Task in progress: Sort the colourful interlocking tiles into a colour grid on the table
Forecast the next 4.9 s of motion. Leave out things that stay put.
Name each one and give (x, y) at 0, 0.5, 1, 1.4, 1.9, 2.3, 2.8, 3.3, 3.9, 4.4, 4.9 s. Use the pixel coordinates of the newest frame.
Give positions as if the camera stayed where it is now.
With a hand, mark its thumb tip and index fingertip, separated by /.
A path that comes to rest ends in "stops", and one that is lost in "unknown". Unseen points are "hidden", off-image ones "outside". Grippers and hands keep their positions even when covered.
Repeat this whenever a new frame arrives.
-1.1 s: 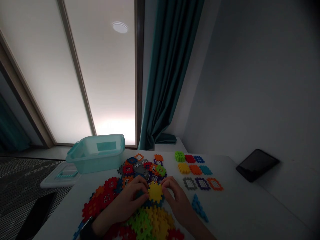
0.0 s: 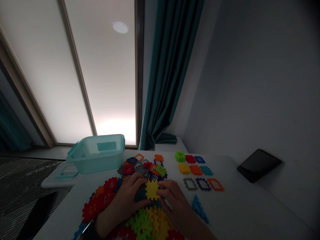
yellow square tile: (153, 190) (154, 189) (160, 184) (169, 175) (180, 171) (184, 165) stops
left hand: (149, 201)/(148, 185) (150, 200)/(149, 184) (150, 194)/(155, 179) (160, 184)/(163, 171) (175, 179)/(176, 167) (181, 172)/(181, 163) (181, 172)/(181, 164) (181, 172)/(180, 165) (182, 173)/(180, 164) (168, 170)/(170, 165) (151, 178)/(155, 173)
right hand: (162, 197)/(157, 198) (165, 194)/(159, 195) (171, 189)/(165, 189) (179, 182)/(173, 180) (190, 177)/(185, 174) (193, 171)/(188, 168) (193, 171)/(187, 169) (193, 173)/(187, 170) (194, 171)/(187, 168) (191, 171)/(185, 168) (174, 176)/(169, 175)

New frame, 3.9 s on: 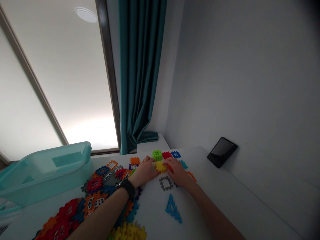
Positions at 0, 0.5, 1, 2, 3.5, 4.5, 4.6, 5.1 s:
left hand: (158, 173)/(157, 163) (141, 175)/(144, 168) (121, 190)/(126, 182) (80, 209)/(88, 205) (110, 205)/(106, 204) (108, 214)/(107, 197) (108, 214)/(107, 197) (105, 207)/(109, 197)
right hand: (169, 169)/(163, 166) (166, 170)/(160, 168) (148, 180)/(142, 180) outside/(86, 226) (123, 196)/(120, 202) (124, 209)/(116, 206) (125, 207)/(117, 206) (125, 209)/(120, 209)

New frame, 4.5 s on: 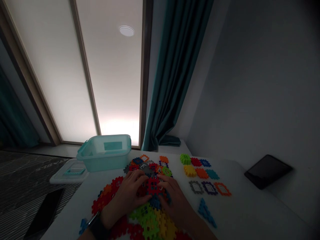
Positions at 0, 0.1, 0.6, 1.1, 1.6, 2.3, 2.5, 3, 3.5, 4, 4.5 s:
left hand: (148, 195)/(148, 181) (148, 195)/(148, 181) (146, 189)/(149, 182) (144, 182)/(149, 180) (143, 185)/(148, 181) (148, 191)/(148, 190) (149, 188)/(149, 193) (146, 179)/(141, 189) (146, 182)/(144, 190) (150, 194)/(149, 192) (148, 196)/(148, 183)
right hand: (163, 195)/(157, 191) (163, 194)/(158, 190) (162, 195)/(160, 194) (161, 194)/(157, 195) (162, 192)/(157, 190) (164, 191)/(160, 193) (162, 188)/(160, 194) (159, 195)/(156, 183) (160, 193)/(156, 186) (163, 192)/(158, 196) (162, 195)/(157, 194)

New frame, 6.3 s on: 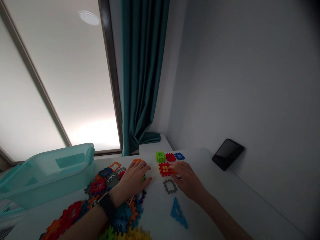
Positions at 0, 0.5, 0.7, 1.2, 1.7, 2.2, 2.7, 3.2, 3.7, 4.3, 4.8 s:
red four-pane window tile: (166, 169) (172, 156) stops
left hand: (150, 179)/(151, 172) (154, 175)/(155, 171) (154, 175)/(155, 172) (153, 177)/(155, 173) (153, 178)/(156, 173) (153, 178)/(155, 172) (153, 178)/(155, 173) (148, 177)/(150, 172) (137, 180)/(140, 175) (116, 195)/(122, 187) (104, 203)/(112, 195)
right hand: (173, 173)/(168, 171) (180, 159)/(176, 156) (178, 157)/(174, 154) (176, 158)/(173, 155) (176, 159)/(173, 159) (176, 159)/(173, 159) (176, 157)/(173, 157) (168, 158)/(164, 156) (155, 170)/(151, 169) (141, 181)/(137, 182) (128, 190)/(125, 192)

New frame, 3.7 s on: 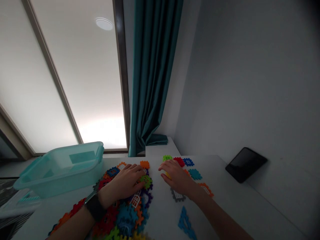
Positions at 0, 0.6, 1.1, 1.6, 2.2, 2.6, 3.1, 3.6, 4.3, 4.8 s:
orange tile with white arched window: hidden hidden hidden hidden (125, 192) (122, 212) (120, 217) (118, 209) (118, 211) (117, 219)
left hand: (144, 183)/(147, 178) (122, 196)/(129, 189) (111, 203)/(118, 195) (105, 206)/(113, 200) (104, 210)/(111, 202) (109, 230)/(115, 204) (109, 227)/(117, 210) (106, 216)/(112, 203) (108, 217)/(112, 205) (108, 218)/(108, 225)
right hand: (162, 174)/(158, 173) (147, 185)/(143, 185) (134, 193)/(131, 194) (135, 185)/(133, 176) (125, 200)/(118, 187) (127, 223)/(118, 216) (125, 227)/(114, 226) (133, 214)/(123, 211) (131, 216)/(119, 217) (124, 215)/(121, 218)

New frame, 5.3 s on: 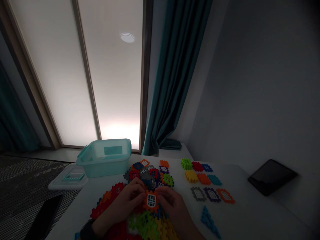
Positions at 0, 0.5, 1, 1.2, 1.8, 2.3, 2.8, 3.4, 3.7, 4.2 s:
orange tile with white arched window: (151, 201) (153, 201) (148, 193) (148, 192) (153, 199) (154, 203) (152, 197) (152, 193) (154, 193) (163, 194)
left hand: (146, 193)/(144, 201) (147, 210)/(152, 192) (144, 202)/(146, 186) (144, 202)/(145, 187) (146, 202)/(149, 198) (144, 206)/(149, 194) (147, 206)/(147, 190) (147, 201)/(146, 186) (149, 202)/(148, 186) (159, 205)/(157, 190)
right hand: (156, 194)/(154, 193) (157, 193)/(155, 195) (159, 196)/(156, 189) (158, 203)/(153, 194) (159, 196)/(156, 198) (157, 194)/(155, 192) (160, 199)/(155, 193) (161, 200)/(155, 198) (162, 199)/(157, 196) (173, 199)/(166, 196)

